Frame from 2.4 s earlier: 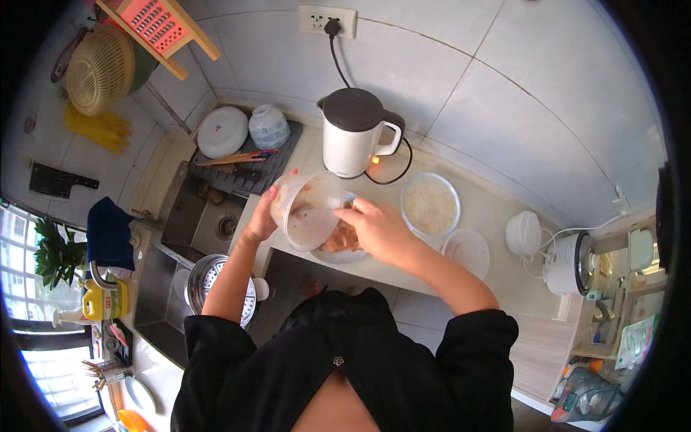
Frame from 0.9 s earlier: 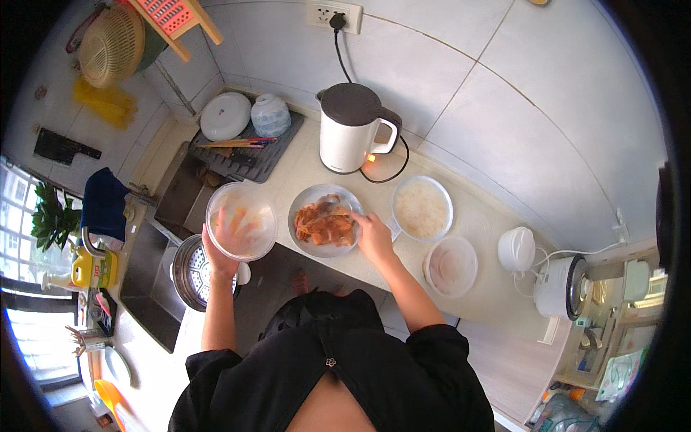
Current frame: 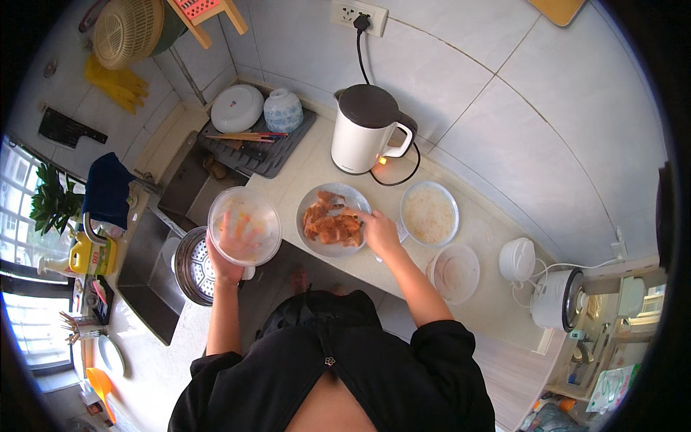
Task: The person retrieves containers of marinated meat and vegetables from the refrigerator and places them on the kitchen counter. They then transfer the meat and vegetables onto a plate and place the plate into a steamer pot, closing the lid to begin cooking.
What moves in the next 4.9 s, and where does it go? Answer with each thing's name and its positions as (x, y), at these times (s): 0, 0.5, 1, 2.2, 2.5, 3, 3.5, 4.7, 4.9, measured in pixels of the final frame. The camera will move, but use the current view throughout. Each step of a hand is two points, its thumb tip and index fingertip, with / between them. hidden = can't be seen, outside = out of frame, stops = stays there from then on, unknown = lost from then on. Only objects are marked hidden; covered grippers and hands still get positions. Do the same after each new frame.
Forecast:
clear sauce-stained plastic tub: (244, 226) (240, 231) (270, 255) (162, 282) (162, 279) (153, 280) stops
clear round plastic vegetable tub: (453, 274) (453, 274) (453, 274) (453, 274) (453, 274) (453, 274) (452, 271) (349, 274) (345, 277)
clear round plastic lid: (456, 273) (456, 273) (456, 273) (456, 273) (456, 273) (456, 273) (454, 270) (353, 274) (349, 278)
left hand: (209, 231)/(231, 211) (206, 237)/(229, 216) (236, 249)/(268, 231) (157, 296)/(166, 295) (158, 287)/(171, 284) (141, 272)/(144, 274) (259, 267)/(265, 254) (313, 244)/(340, 244) (306, 249)/(336, 253)
right hand: (371, 225)/(360, 213) (382, 238)/(377, 226) (360, 240)/(356, 226) (205, 294)/(205, 289) (228, 292)/(229, 287) (255, 285)/(258, 292) (461, 284)/(468, 279) (389, 241)/(383, 227) (385, 242)/(378, 232)

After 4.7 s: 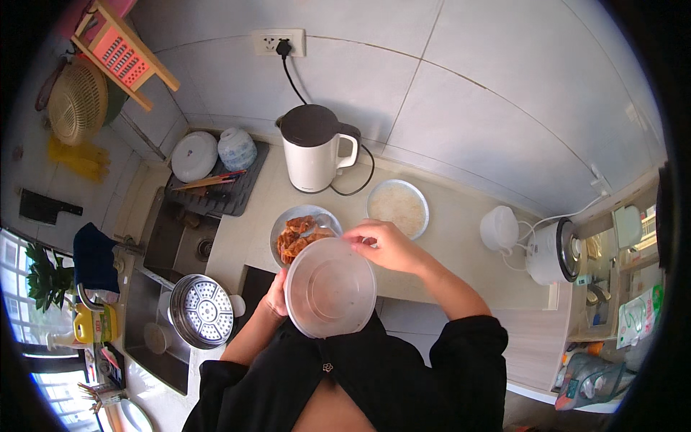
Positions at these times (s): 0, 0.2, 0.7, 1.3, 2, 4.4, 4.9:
clear round plastic vegetable tub: (329, 288) (326, 292) (327, 304) (311, 301) (287, 260) hidden hidden
clear round plastic lid: (331, 287) (327, 292) (325, 302) (312, 306) (366, 236) hidden hidden
black kettle power plug with cord: (284, 48) (284, 48) (284, 48) (284, 48) (284, 48) (276, 83) (256, 139)
left hand: (287, 268)/(316, 263) (283, 275)/(313, 272) (287, 280)/(318, 280) (279, 288)/(310, 287) (244, 254)/(274, 245) unknown
right hand: (355, 248)/(346, 237) (350, 250)/(341, 242) (329, 263)/(319, 260) (340, 277)/(337, 271) (426, 237)/(422, 230) (271, 87)/(290, 92) (259, 140)/(262, 138)

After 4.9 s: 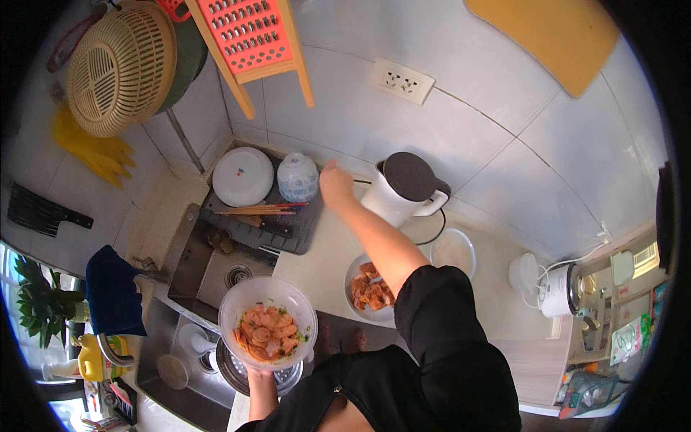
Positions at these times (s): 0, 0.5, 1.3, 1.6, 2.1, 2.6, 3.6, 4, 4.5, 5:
clear round plastic vegetable tub: hidden hidden (322, 292) (335, 299) (306, 311) (302, 312) (293, 315) (301, 306) (312, 303) (359, 298)
metal spoon: (408, 281) (408, 281) (408, 281) (405, 282) (402, 280) (398, 283) (399, 281) (394, 287) (402, 288) (402, 275)
black kettle power plug with cord: (327, 173) (330, 188) stops
marinated meat pieces: (370, 288) (370, 288) (370, 288) (370, 288) (374, 292) (378, 293) (385, 296) (383, 296) (386, 300) hidden
sliced carrots and sausage with scallions: hidden hidden (320, 304) (331, 308) (308, 324) (305, 325) (298, 328) (303, 319) (311, 314) (361, 301)
right hand: (328, 174)/(332, 172) (333, 236)/(335, 236) (422, 309)/(423, 303) (411, 302)/(415, 293) (412, 289)/(405, 278) (418, 291)/(407, 284) (413, 287)/(403, 278) (407, 296)/(397, 288) (413, 295)/(405, 287) (420, 293)/(411, 277)

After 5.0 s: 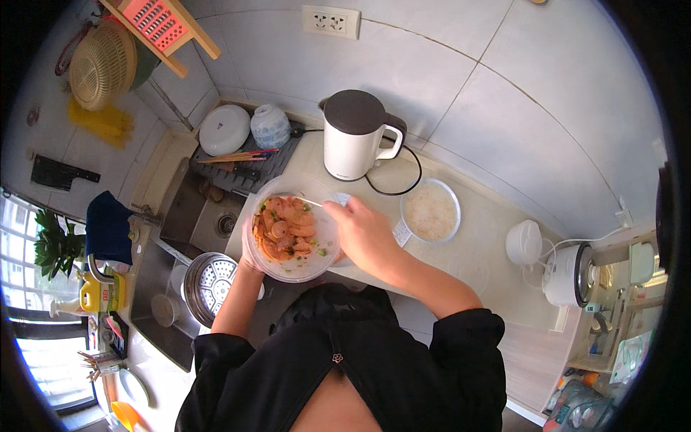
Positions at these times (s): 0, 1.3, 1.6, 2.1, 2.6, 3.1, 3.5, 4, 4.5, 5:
clear round plastic vegetable tub: (293, 229) (300, 205) (302, 199) (307, 207) (304, 197) (297, 196) (303, 200) (305, 196) (300, 190) (309, 190)
metal spoon: (308, 201) (312, 182) (325, 181) (304, 192) (301, 176) (290, 215) (288, 185) (291, 195) (319, 166) (320, 165)
sliced carrots and sausage with scallions: (284, 228) (291, 213) (292, 204) (298, 213) (299, 205) (296, 197) (303, 209) (303, 204) (297, 199) (301, 196)
left hand: (255, 211)/(285, 203) (255, 183)/(293, 181) (260, 181)/(296, 178) (260, 179)/(299, 176) (259, 175)/(298, 171) (254, 168)/(289, 166) (256, 162)/(295, 161) (254, 161)/(300, 164) (249, 158)/(292, 158) (254, 165)/(297, 163)
right hand: (342, 227)/(329, 208) (354, 198)/(336, 186) (355, 200)/(338, 181) (349, 219)/(333, 196) (349, 208)/(330, 186) (344, 229)/(321, 215) (341, 202)/(322, 188) (349, 208)/(325, 196) (376, 190)/(353, 174) (364, 191)/(349, 175)

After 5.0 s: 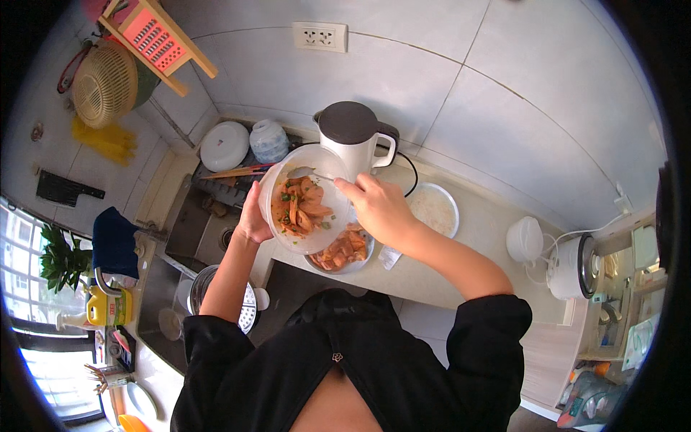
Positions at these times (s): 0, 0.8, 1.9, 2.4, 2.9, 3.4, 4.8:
clear round plastic vegetable tub: (307, 200) (313, 203) (322, 199) (307, 193) (291, 199) (284, 201) (284, 200)
metal spoon: (315, 175) (322, 201) (351, 221) (354, 223) (348, 230) (344, 235) (350, 226)
sliced carrots and sausage with scallions: (299, 205) (313, 206) (344, 228) (345, 228) (344, 224) stops
left hand: (254, 178)/(294, 175) (284, 183)/(307, 186) (313, 191)/(320, 180) (295, 186)/(303, 175) (269, 192)/(286, 193) (257, 196)/(278, 193) (253, 196)/(275, 188)
right hand: (359, 197)/(343, 183) (349, 212)/(339, 205) (368, 232)/(359, 221) (368, 234)/(361, 227) (367, 243)/(359, 235) (363, 245)/(356, 235) (366, 235)/(359, 227)

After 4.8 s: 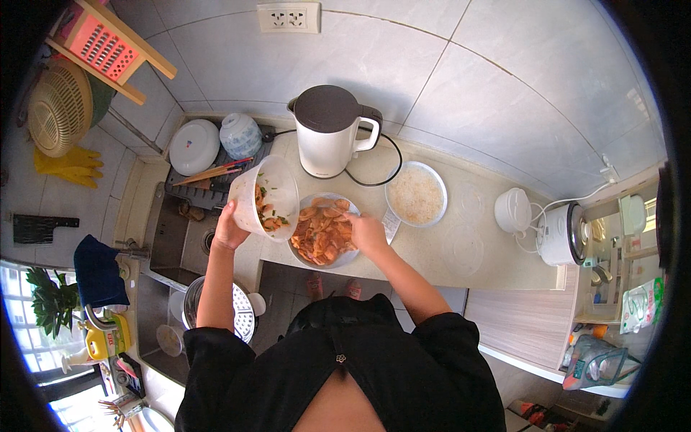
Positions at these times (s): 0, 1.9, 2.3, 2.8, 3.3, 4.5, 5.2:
clear round plastic vegetable tub: (266, 199) (288, 189) (294, 191) (294, 186) (282, 185) (277, 187) (281, 199)
metal spoon: (337, 215) (306, 185) (309, 194) (312, 186) (302, 184) (293, 193) (297, 215)
sliced carrots and sausage with scallions: (326, 216) (288, 205) (292, 203) (295, 204) (284, 200) (278, 200) (290, 196)
left hand: (232, 201)/(254, 187) (239, 184)/(273, 167) (246, 182)/(277, 164) (245, 178)/(278, 159) (228, 170)/(267, 155) (217, 179)/(256, 159) (235, 192)/(262, 176)
right hand: (355, 223)/(346, 216) (340, 208)/(328, 192) (345, 213)/(335, 201) (357, 207)/(335, 190) (347, 197)/(325, 183) (340, 203)/(321, 194) (327, 231)/(316, 221)

